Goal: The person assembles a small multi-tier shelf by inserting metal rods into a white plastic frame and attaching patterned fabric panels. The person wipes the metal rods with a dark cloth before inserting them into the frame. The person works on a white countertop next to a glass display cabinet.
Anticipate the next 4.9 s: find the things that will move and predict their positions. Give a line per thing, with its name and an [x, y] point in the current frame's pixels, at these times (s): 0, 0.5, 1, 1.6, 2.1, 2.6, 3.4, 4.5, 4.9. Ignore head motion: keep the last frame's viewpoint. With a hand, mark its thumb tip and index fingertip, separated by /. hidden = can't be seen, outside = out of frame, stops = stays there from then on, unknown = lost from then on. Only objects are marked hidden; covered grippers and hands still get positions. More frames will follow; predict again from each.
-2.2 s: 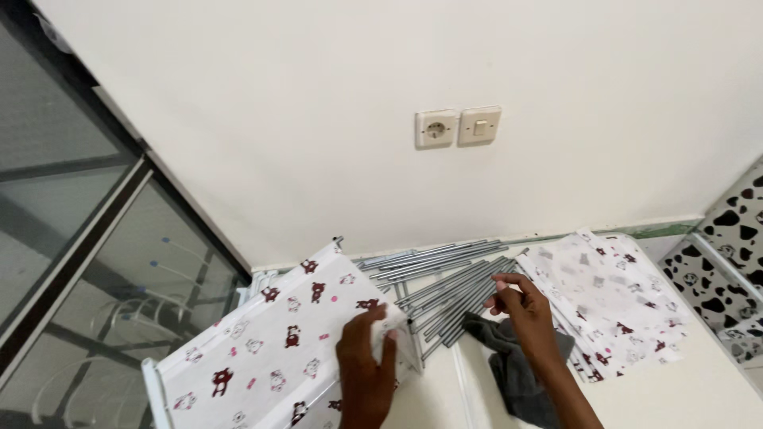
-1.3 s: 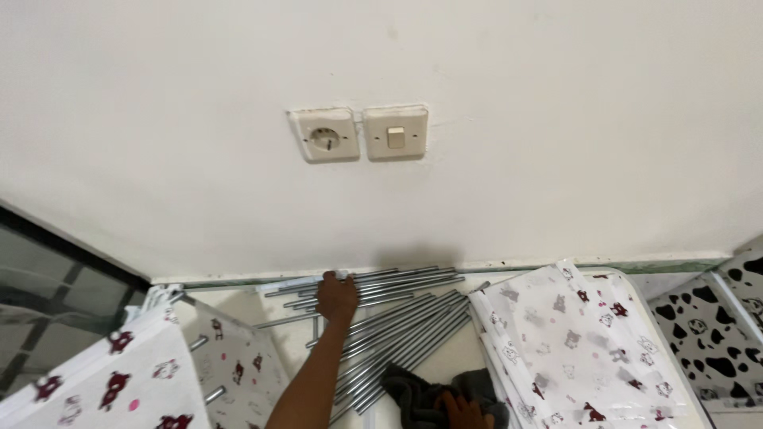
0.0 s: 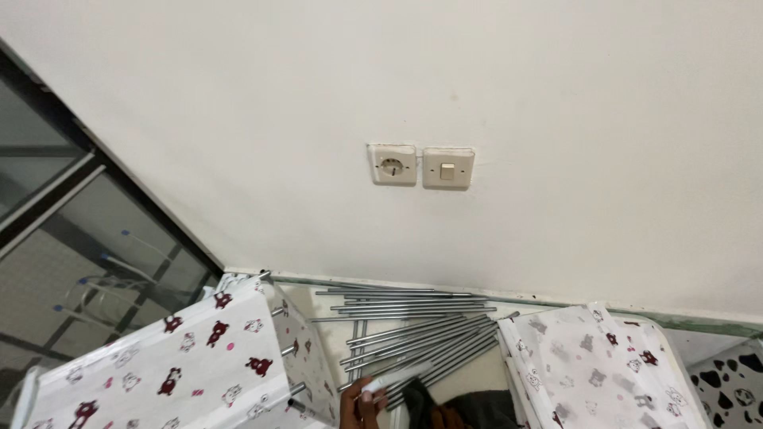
white plastic frame bar: [398, 377] [393, 379] [393, 378] [443, 394] [398, 392] [389, 395] [381, 402] [388, 404] [360, 412]
dark gray cloth: [467, 409] [459, 402] [436, 397] [394, 416] outside outside outside outside outside
left hand: [357, 381]/[358, 375] [299, 414]/[308, 396] [334, 402]/[337, 393] [360, 405]/[360, 395] [354, 410]/[359, 407] [317, 424]/[326, 419] outside/[309, 426] outside/[332, 408] outside/[333, 410]
right hand: [445, 414]/[447, 409] [457, 406]/[459, 396] [436, 402]/[439, 370] outside/[392, 388] outside/[399, 385] [437, 420]/[432, 373] [451, 420]/[447, 380] [461, 414]/[465, 394] [472, 404]/[480, 371]

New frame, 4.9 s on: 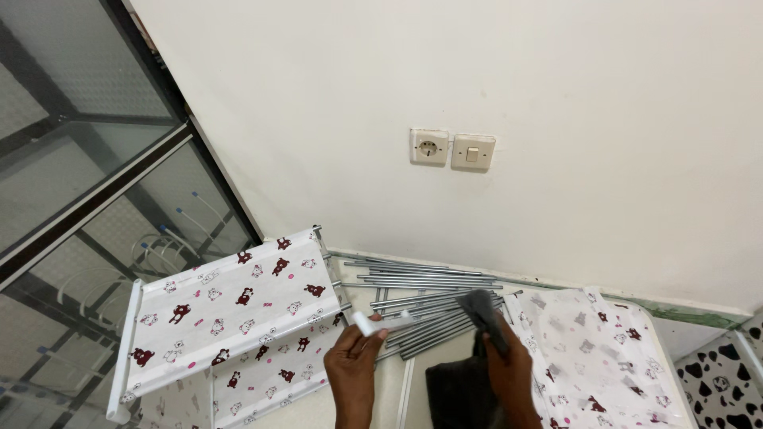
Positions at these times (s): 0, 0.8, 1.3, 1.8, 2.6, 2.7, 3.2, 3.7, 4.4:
white plastic frame bar: [399, 321] [389, 325] [385, 329] [388, 333] [394, 329] [395, 332] [376, 318] [363, 382] [402, 384]
dark gray cloth: [467, 375] [432, 363] [404, 364] [418, 379] [446, 370] [446, 375] [464, 374] [433, 350] [413, 379]
left hand: [385, 333]/[379, 318] [399, 338]/[397, 322] [400, 344]/[399, 328] [364, 337]/[366, 327] [350, 331]/[352, 323] [351, 332]/[352, 322] [381, 333]/[381, 316] [421, 353]/[422, 327] [407, 348]/[385, 346]
right hand: [483, 336]/[492, 314] [419, 361]/[409, 312] [415, 353]/[402, 317] [432, 356]/[419, 320] [462, 335]/[462, 326] [460, 335]/[462, 332] [487, 334]/[485, 327] [444, 345]/[435, 311] [420, 351]/[410, 324]

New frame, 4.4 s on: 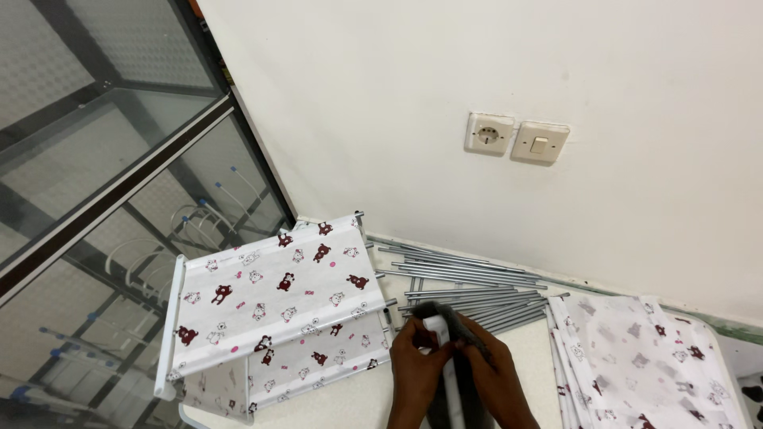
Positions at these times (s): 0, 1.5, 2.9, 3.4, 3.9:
white plastic frame bar: [449, 379] [460, 297] [387, 260] [392, 264] [396, 259]
dark gray cloth: [463, 375] [471, 362] [494, 367] stops
small shelf with bear-print fabric: [274, 298] [274, 298] [294, 294] [299, 293] [298, 289]
left hand: [457, 342]/[432, 338] [444, 298]/[438, 286] [345, 212]/[348, 216] [348, 212]/[350, 216] [352, 212]/[354, 217]
right hand: [468, 346]/[458, 318] [504, 332]/[509, 300] [384, 233]/[374, 226] stops

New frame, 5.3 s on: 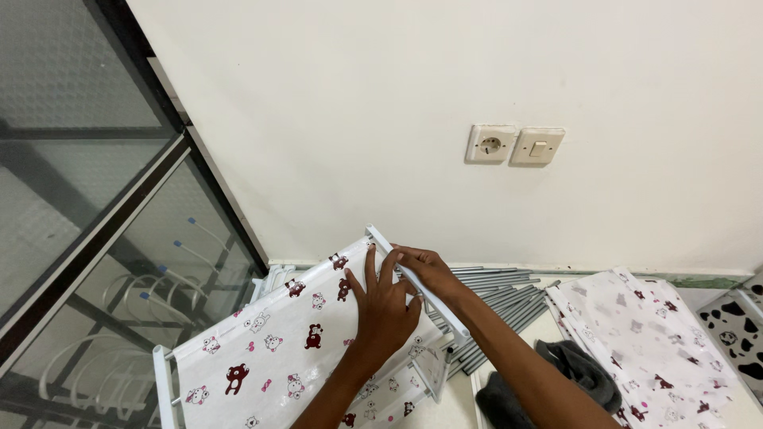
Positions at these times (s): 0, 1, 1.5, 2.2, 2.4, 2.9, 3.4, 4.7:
left hand: [416, 301]/[406, 302] [410, 304]/[405, 305] [409, 299]/[404, 299] [416, 306]/[405, 290] [426, 345]/[417, 327] [426, 345]/[423, 335] [433, 345]/[423, 326] [170, 378]/[155, 380]

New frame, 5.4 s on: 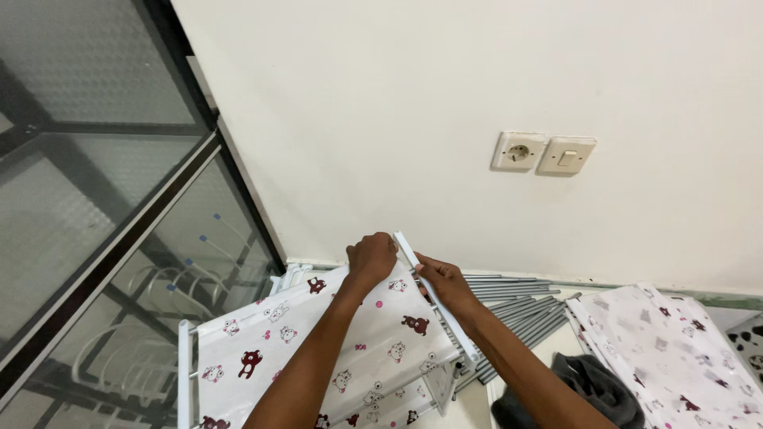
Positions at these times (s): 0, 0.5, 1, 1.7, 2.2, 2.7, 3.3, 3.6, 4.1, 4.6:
white plastic frame bar: [435, 298] [439, 302] [439, 302] [433, 305] [434, 302] [431, 306] [434, 303] [437, 305] [448, 296] [448, 310]
left hand: [392, 244]/[390, 253] [393, 243]/[391, 244] [391, 243]/[391, 242] [266, 376]/[260, 342] [448, 367]/[448, 356] [445, 363]/[440, 347] [174, 381]/[178, 376] [188, 368]/[192, 361] [206, 365]/[203, 355] [210, 331]/[208, 321]
right hand: [418, 267]/[408, 258] [419, 269]/[409, 258] [418, 271]/[406, 258] [415, 274]/[406, 261] [415, 274]/[405, 262] [412, 273]/[403, 263] [415, 273]/[406, 261] [421, 267]/[414, 257] [429, 267]/[420, 256] [428, 273]/[421, 247]

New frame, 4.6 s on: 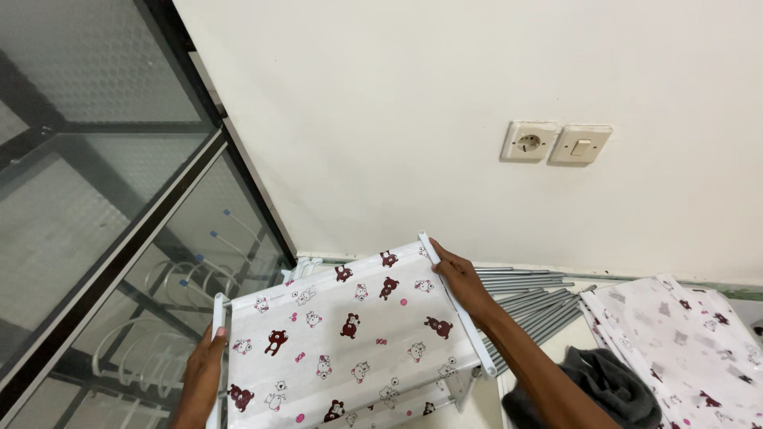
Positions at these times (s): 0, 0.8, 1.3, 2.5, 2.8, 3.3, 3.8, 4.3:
white plastic frame bar: [458, 305] [446, 311] [454, 314] [452, 305] [447, 314] [421, 341] [416, 350] [415, 357]
small shelf with bear-print fabric: [346, 335] [348, 331] [359, 332] [359, 333] [352, 339] [312, 343] [316, 357] [313, 365]
left hand: [223, 330]/[222, 319] [415, 247]/[427, 242] [421, 249]/[429, 249] [413, 248]/[419, 247] [409, 251]/[422, 251] [420, 260]/[405, 270] [426, 271]/[418, 281] [426, 274]/[412, 287]
right hand: [437, 268]/[429, 243] [496, 343]/[475, 324] [478, 402]/[471, 383] [487, 381]/[491, 364] [477, 397]/[481, 380] [451, 291]/[447, 284] [425, 288]/[421, 287] [423, 289]/[418, 288]

